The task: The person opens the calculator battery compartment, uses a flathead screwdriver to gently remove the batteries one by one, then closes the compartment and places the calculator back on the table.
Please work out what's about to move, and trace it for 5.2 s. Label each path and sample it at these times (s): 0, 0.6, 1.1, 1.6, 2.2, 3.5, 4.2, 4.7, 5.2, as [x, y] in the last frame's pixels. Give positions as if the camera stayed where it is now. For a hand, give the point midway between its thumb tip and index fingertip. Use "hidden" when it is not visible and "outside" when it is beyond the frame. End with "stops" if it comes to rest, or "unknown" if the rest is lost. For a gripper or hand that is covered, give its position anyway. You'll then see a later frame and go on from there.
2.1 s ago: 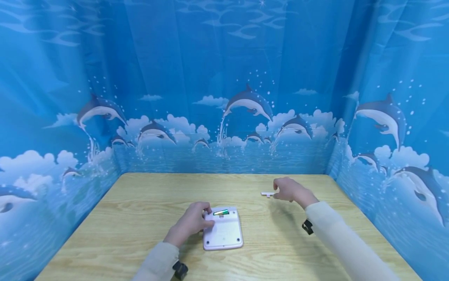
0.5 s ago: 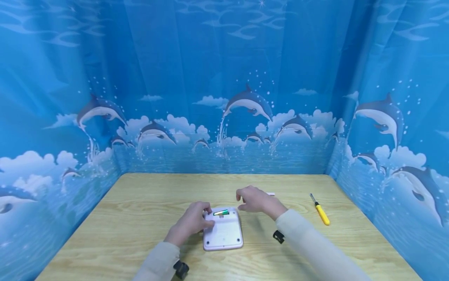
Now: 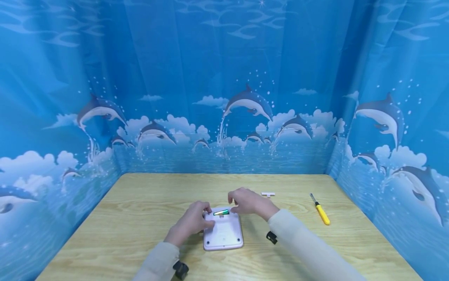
right hand: [229, 208] [224, 212] [220, 214] [219, 214] [220, 215] [219, 215] [215, 215] stops

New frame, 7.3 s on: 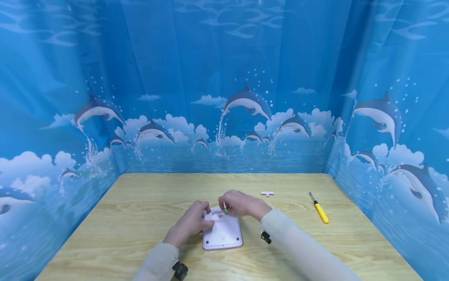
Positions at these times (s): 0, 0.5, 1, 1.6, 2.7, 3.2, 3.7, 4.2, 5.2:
green battery: [225, 210] [229, 210] [233, 209] [238, 207] [246, 206] [252, 205] [256, 206] [258, 206] [266, 207]
right hand: [225, 212] [229, 211] [233, 210] [238, 209] [246, 207] [253, 206] [256, 207] [259, 207] [266, 208]

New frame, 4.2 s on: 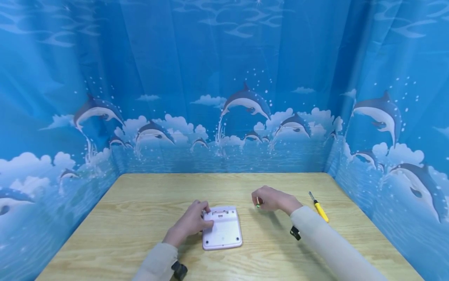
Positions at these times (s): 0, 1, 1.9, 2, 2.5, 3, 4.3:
green battery: [258, 205] [266, 207] [277, 207] [278, 207] [282, 207] [284, 206] [289, 206]
right hand: [259, 207] [266, 208] [277, 209] [277, 209] [281, 208] [283, 207] [289, 207]

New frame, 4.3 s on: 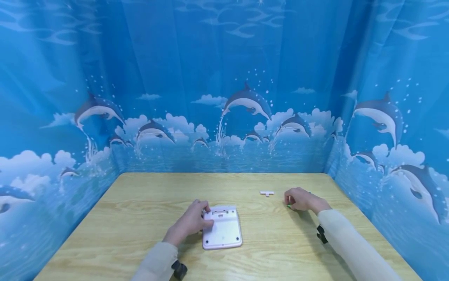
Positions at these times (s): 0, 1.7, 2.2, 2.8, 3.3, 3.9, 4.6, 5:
right hand: [289, 207] [294, 204] [293, 204] [294, 204] [295, 203] [291, 201] [271, 194] [265, 193]

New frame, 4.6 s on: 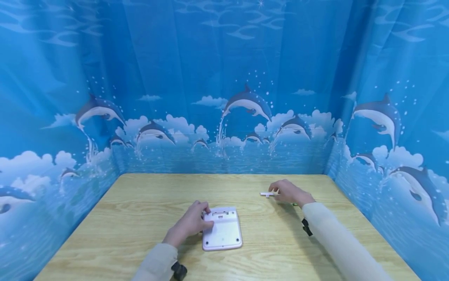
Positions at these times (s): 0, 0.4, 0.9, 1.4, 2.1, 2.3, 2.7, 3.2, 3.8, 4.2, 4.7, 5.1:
white battery cover: [267, 194] [265, 194] [265, 196] [264, 197] [265, 196] [265, 196] [264, 197] [263, 198] [260, 199] [257, 198] [251, 200] [246, 201]
right hand: [271, 195] [265, 195] [265, 197] [263, 197] [263, 198] [263, 198] [261, 199] [261, 199] [258, 200] [255, 199] [250, 200] [244, 201]

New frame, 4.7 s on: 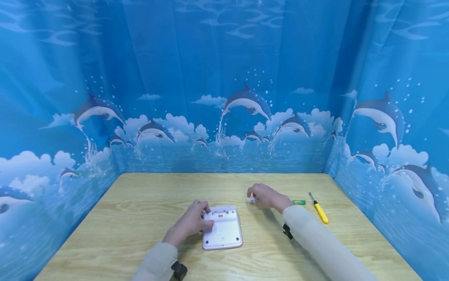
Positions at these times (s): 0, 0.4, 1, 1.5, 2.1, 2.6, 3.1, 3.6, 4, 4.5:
white battery cover: [251, 199] [246, 200] [240, 201] [231, 204] [224, 209] [219, 210] stops
right hand: [250, 199] [244, 200] [239, 201] [231, 206] [225, 210] [220, 212] stops

